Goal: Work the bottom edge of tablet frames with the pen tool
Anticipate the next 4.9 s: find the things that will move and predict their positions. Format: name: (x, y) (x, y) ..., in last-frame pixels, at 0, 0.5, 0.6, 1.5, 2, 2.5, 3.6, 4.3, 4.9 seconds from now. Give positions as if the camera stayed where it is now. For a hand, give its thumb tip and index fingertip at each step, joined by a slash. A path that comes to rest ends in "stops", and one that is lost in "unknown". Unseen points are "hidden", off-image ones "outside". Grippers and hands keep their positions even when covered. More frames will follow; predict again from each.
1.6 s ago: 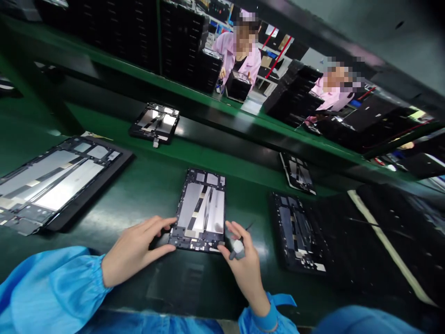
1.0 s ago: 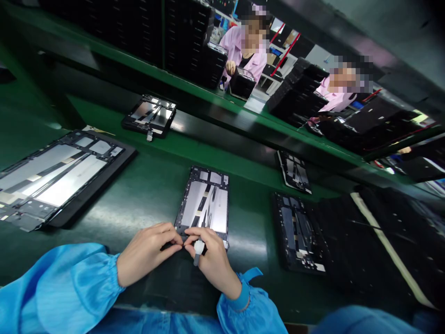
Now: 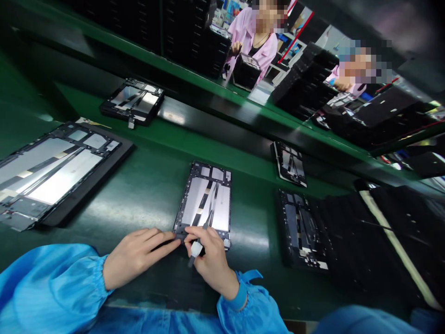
black pen tool with white band: (195, 251) (197, 251) (196, 251) (226, 256) (216, 262) (225, 259) (204, 263) (207, 215) (206, 215)
left hand: (163, 244)/(178, 240) (161, 245)/(180, 241) (163, 246)/(182, 242) (162, 244)/(181, 240) (168, 245)/(183, 239) (162, 245)/(182, 240) (164, 289)/(177, 286) (165, 247)/(178, 243) (166, 247)/(178, 244)
right hand: (190, 242)/(183, 231) (192, 242)/(184, 230) (192, 240)/(184, 229) (210, 245)/(207, 249) (198, 253)/(194, 249) (211, 249)/(204, 246) (185, 268)/(188, 271) (188, 219)/(197, 222) (187, 221)/(195, 223)

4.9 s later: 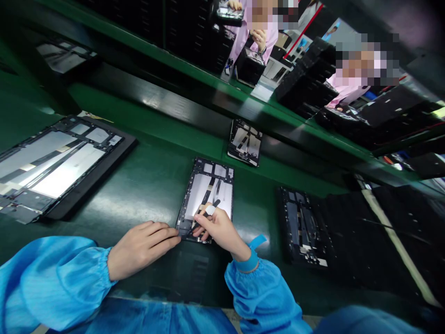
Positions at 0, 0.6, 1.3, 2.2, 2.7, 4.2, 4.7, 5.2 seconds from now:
black pen tool with white band: (209, 212) (225, 226) (245, 225) (236, 159) (242, 203) (201, 249) (196, 252) (222, 263)
open tablet frame: (208, 199) (209, 200) (210, 205) (99, 82) stops
open tablet frame with pale edge: (245, 142) (245, 142) (245, 142) (245, 142) (223, 177) (211, 206) (209, 205) (207, 204)
left hand: (169, 242)/(180, 239) (163, 238)/(185, 236) (168, 236)/(188, 236) (191, 141)/(190, 132) (187, 186)/(190, 174) (181, 238)/(180, 245) (162, 244)/(179, 241) (162, 243)/(183, 239)
right hand: (190, 216)/(198, 219) (210, 225)/(211, 231) (232, 215)/(230, 222) (236, 156)/(237, 151) (230, 202)/(236, 190) (191, 242)/(186, 235) (192, 241)/(183, 234) (207, 253)/(198, 234)

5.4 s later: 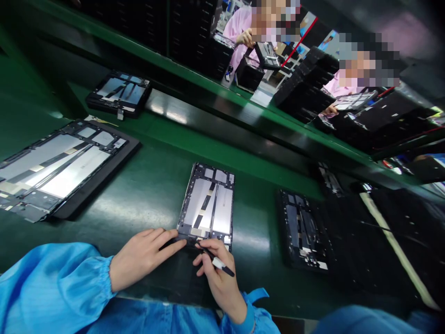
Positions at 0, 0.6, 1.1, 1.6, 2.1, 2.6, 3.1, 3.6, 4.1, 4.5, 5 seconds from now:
black pen tool with white band: (218, 263) (223, 264) (225, 263) (207, 265) (212, 219) (210, 217) (210, 217) (219, 221) (221, 232) (224, 232) (226, 232)
left hand: (163, 244)/(185, 240) (161, 245)/(182, 242) (162, 258)/(181, 256) (168, 289)/(180, 287) (166, 248)/(178, 247) (168, 247)/(179, 243) (167, 244)/(178, 242) (163, 242)/(183, 241) (165, 244)/(183, 241) (163, 243)/(185, 240) (168, 239)/(188, 240)
right hand: (202, 254)/(196, 245) (208, 252)/(201, 249) (203, 258)/(199, 256) (188, 269)/(191, 274) (194, 221)/(202, 225) (191, 220)/(198, 225) (190, 221)/(198, 225) (201, 220)/(206, 226) (208, 230)/(209, 237) (208, 228)/(209, 236) (211, 227)/(214, 238)

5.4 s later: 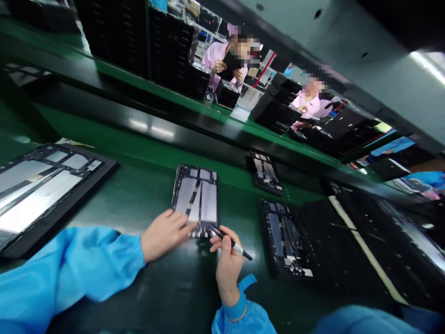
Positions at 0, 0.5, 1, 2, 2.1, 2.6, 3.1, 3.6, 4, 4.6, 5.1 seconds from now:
black pen tool with white band: (236, 247) (226, 250) (204, 241) (231, 260) (209, 267) (184, 265) (181, 267) (177, 270) (193, 272) (208, 275) (195, 280)
open tablet frame with pale edge: (195, 199) (168, 141) stops
open tablet frame on black pad: (40, 193) (40, 193) (139, 213) (188, 222) stops
left hand: (188, 231)/(195, 221) (147, 197)/(150, 179) (119, 197)/(121, 193) (155, 253)/(164, 243) (156, 252)/(163, 253) (162, 257)/(168, 256) (158, 261)/(159, 267) (132, 270)/(160, 264) (140, 269)/(164, 261) (138, 267)/(164, 263) (145, 268)/(164, 262)
right hand: (226, 234)/(217, 230) (216, 237)/(209, 229) (189, 240)/(198, 218) (209, 258)/(217, 234) (194, 258)/(194, 241) (169, 261)/(166, 249) (170, 264)/(164, 249) (173, 263)/(162, 248) (178, 263)/(170, 251) (191, 264)/(189, 269) (179, 271)/(173, 268)

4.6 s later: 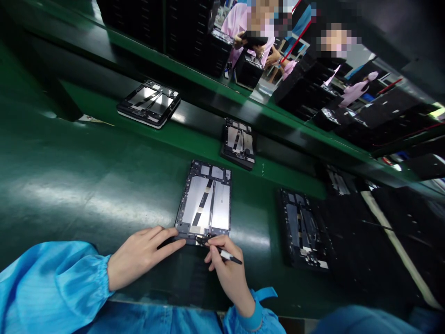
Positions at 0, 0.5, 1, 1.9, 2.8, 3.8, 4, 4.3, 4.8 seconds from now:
black pen tool with white band: (225, 255) (214, 258) (216, 260) (208, 264) (209, 215) (223, 228) stops
left hand: (160, 241)/(183, 239) (166, 242)/(183, 239) (161, 246)/(179, 242) (168, 285)/(179, 286) (164, 246)/(178, 242) (162, 242)/(182, 240) (161, 243)/(181, 240) (161, 242)/(183, 239) (176, 242)/(191, 239)
right hand: (209, 244)/(206, 247) (199, 248)/(193, 246) (201, 251)/(194, 248) (189, 266)/(193, 270) (188, 220)/(198, 224) (207, 225)/(209, 231) stops

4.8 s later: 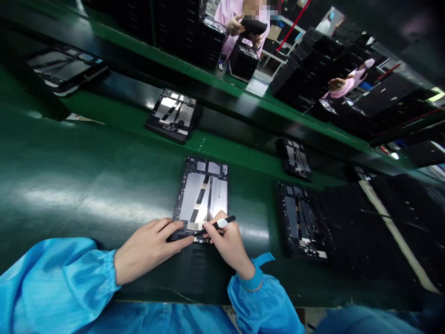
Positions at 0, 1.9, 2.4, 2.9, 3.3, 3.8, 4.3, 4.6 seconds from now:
black pen tool with white band: (220, 224) (231, 212) (235, 223) (240, 235) (205, 247) (202, 242) stops
open tablet frame on black pad: (202, 199) (169, 105) stops
open tablet frame on black pad: (172, 115) (184, 194) (194, 204) (200, 205) (203, 198) stops
left hand: (173, 240)/(189, 236) (160, 193)/(167, 175) (165, 244)/(168, 209) (167, 242)/(173, 218) (181, 237)/(183, 236) (182, 233)/(185, 232) (180, 230)/(183, 231) (180, 234)/(179, 237)
right hand: (204, 223)/(207, 230) (225, 203)/(221, 194) unknown

